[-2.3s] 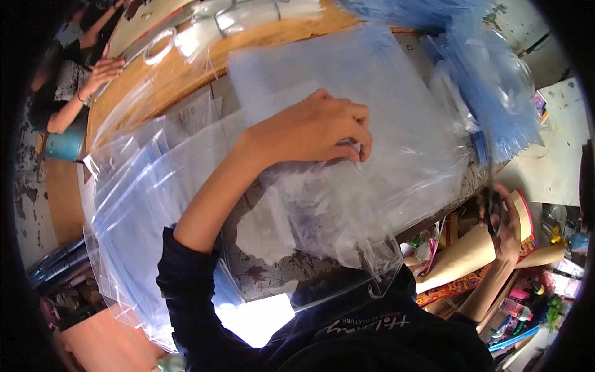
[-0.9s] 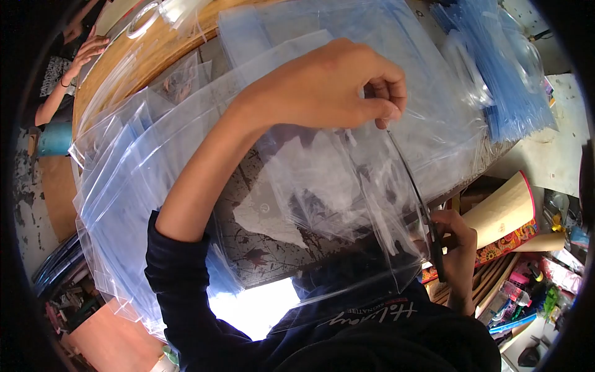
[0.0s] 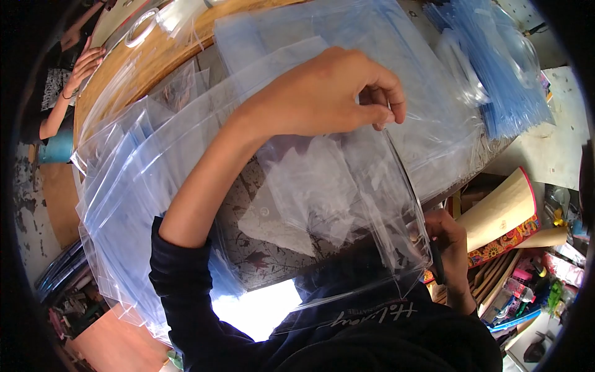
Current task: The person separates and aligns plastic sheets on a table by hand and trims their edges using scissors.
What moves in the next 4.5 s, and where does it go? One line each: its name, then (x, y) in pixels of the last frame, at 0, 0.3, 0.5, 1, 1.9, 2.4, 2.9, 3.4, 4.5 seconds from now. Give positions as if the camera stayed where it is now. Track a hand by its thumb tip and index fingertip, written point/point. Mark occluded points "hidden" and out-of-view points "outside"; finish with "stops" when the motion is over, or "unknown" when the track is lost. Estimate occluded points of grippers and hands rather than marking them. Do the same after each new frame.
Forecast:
large black-handled scissors: (421, 216) (420, 218) (422, 219) (494, 144) (478, 121) stops
clear plastic sheet: (279, 186) (278, 187) (279, 187) (273, 188) (265, 188) (271, 178) (181, 237) stops
clear plastic sheet: hidden hidden hidden hidden hidden hidden (349, 110) (349, 110) (280, 174)
left hand: (386, 119)/(388, 115) (388, 121)/(389, 114) (387, 119)/(388, 115) (378, 130)/(380, 120) (324, 25)/(327, 18) (100, 10)/(96, 10) (102, 312)/(103, 311) (248, 304)/(208, 275) (401, 262)/(391, 229)
right hand: (407, 247)/(417, 225) (405, 250)/(413, 228) (408, 249)/(417, 229) (481, 172)/(496, 151) (379, 192)/(392, 181) (415, 210)/(424, 201) (454, 79)/(456, 73) (469, 156)/(484, 125) (401, 248)/(399, 225)

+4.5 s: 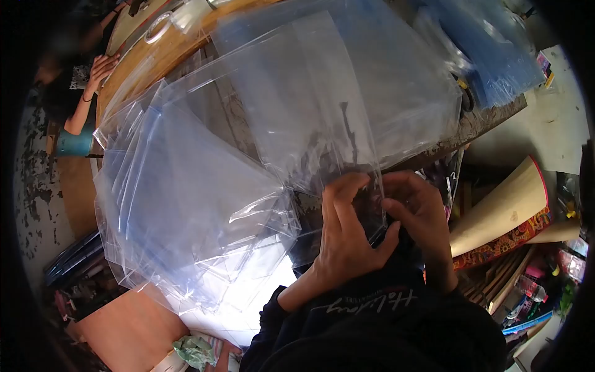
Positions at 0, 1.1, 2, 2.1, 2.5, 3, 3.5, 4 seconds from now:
clear plastic sheet: (274, 144) (271, 156) (262, 156) (259, 155) (256, 150) (251, 157) (244, 150) (267, 133)
left hand: (384, 221)/(362, 175) (353, 227)/(328, 187) (355, 231)/(330, 198) (350, 231)/(326, 201) (323, 243)/(301, 224) (318, 257)/(296, 235) (351, 266)/(348, 248) (362, 163)/(409, 130)
right hand: (381, 204)/(379, 182) (385, 218)/(386, 203) (379, 189)/(375, 181) (376, 182)/(373, 174) (373, 180)/(368, 178) (370, 182)/(363, 181) (384, 180)/(374, 158) (412, 159)/(404, 132)

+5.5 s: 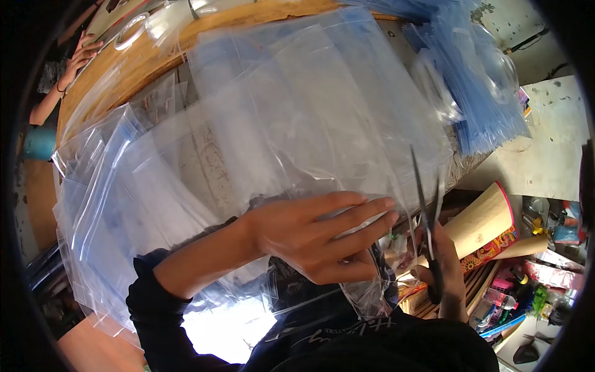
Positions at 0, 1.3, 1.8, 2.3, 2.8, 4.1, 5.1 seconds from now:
large black-handled scissors: (427, 228) (417, 226) (414, 217) (409, 202) (410, 204) (454, 140) (458, 143)
clear plastic sheet: (284, 172) (263, 180) (262, 180) (257, 181) (256, 183) (264, 182) (262, 254)
left hand: (369, 241)/(338, 250) (364, 229)/(339, 245) (362, 229)/(335, 247) (361, 233)/(333, 252) (363, 233)/(336, 251) (363, 236)/(339, 248) (331, 243)/(335, 182)
right hand: (407, 267)/(416, 238) (398, 253)/(409, 232) (400, 247)/(410, 227) (391, 237)/(398, 215) (391, 233)/(400, 214) (459, 142)/(458, 120) (481, 236)/(489, 211)

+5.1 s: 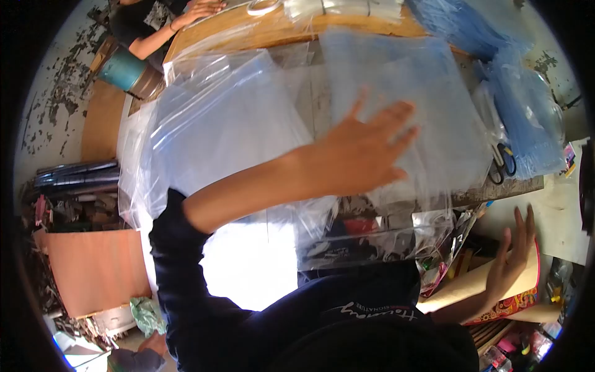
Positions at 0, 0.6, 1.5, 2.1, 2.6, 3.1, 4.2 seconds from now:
clear plastic sheet: (344, 167) (379, 157) (386, 161) (388, 159) (389, 155) (387, 158) (238, 158)
left hand: (396, 173)/(408, 128) (333, 251)/(337, 221) (347, 241)/(349, 208) (369, 259)/(368, 219) (366, 262)/(356, 215) (306, 239)/(279, 191) (275, 225)/(281, 203)
right hand: (507, 228)/(516, 211) (338, 244)/(343, 213) (369, 213)/(360, 213) (381, 211)/(368, 210) (386, 217)/(372, 211) (469, 209)/(479, 200) (476, 177)/(484, 160)

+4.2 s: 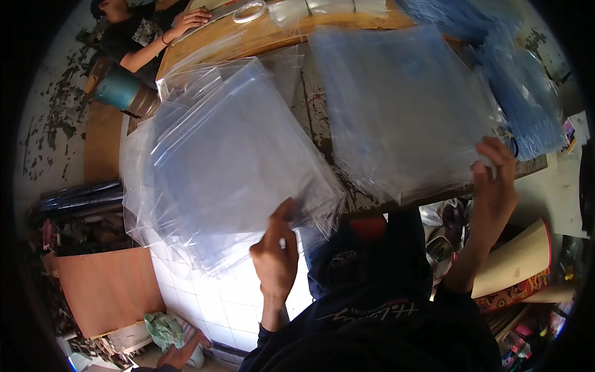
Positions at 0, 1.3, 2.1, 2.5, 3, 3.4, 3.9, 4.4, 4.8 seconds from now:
large black-handled scissors: (505, 136) (505, 136) (505, 136) (505, 136) (505, 136) (505, 136) (505, 136) (506, 133) (507, 186)
clear plastic sheet: (237, 167) (251, 173) stops
clear plastic sheet: (409, 116) (337, 150) (339, 153) (343, 158) (344, 161) (341, 163) (340, 167) (332, 159) (325, 155)
left hand: (281, 231)/(285, 209) (388, 228)/(390, 222) (390, 226)/(389, 223) (412, 239)/(420, 230) (409, 247)/(422, 236) (413, 251)/(420, 238) (399, 261)/(414, 249) (403, 227)/(420, 209) (394, 229)/(418, 208)
right hand: (479, 163)/(485, 145) (423, 223)/(421, 212) (429, 217)/(433, 211) (433, 214)/(424, 222) (438, 231)/(435, 225) (432, 237)/(435, 227) (475, 203)/(480, 195) (509, 155)/(510, 132) (505, 210)/(514, 186)

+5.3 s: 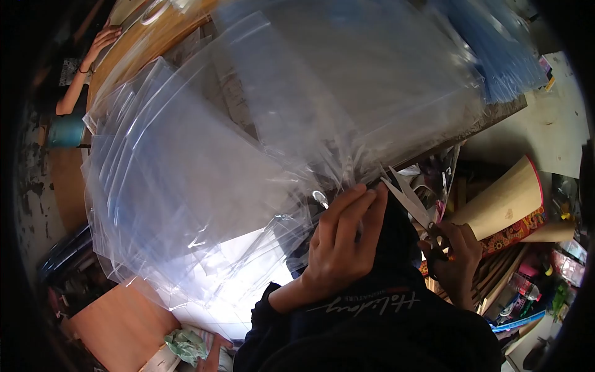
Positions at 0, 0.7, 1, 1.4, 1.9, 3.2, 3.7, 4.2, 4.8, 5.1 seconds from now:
large black-handled scissors: (423, 219) (419, 229) (418, 230) (423, 228) (478, 76) (474, 64) stops
clear plastic sheet: (246, 149) (247, 151) (248, 153) (248, 152) (245, 157) (261, 149) (255, 151) (269, 166) (274, 153) (272, 152)
left hand: (362, 212)/(377, 191) (365, 211)/(380, 192) (365, 212)/(381, 193) (367, 211)/(380, 194) (358, 218)/(369, 194) (351, 255)/(364, 249) (300, 284)/(304, 284) (288, 286)/(292, 287) (290, 287)/(297, 283) (301, 288)/(298, 281)
right hand: (424, 243)/(439, 227) (412, 269)/(420, 242) (412, 273)/(419, 244) (416, 271)/(424, 246) (486, 96)/(488, 78) (406, 73)/(408, 56) outside unknown

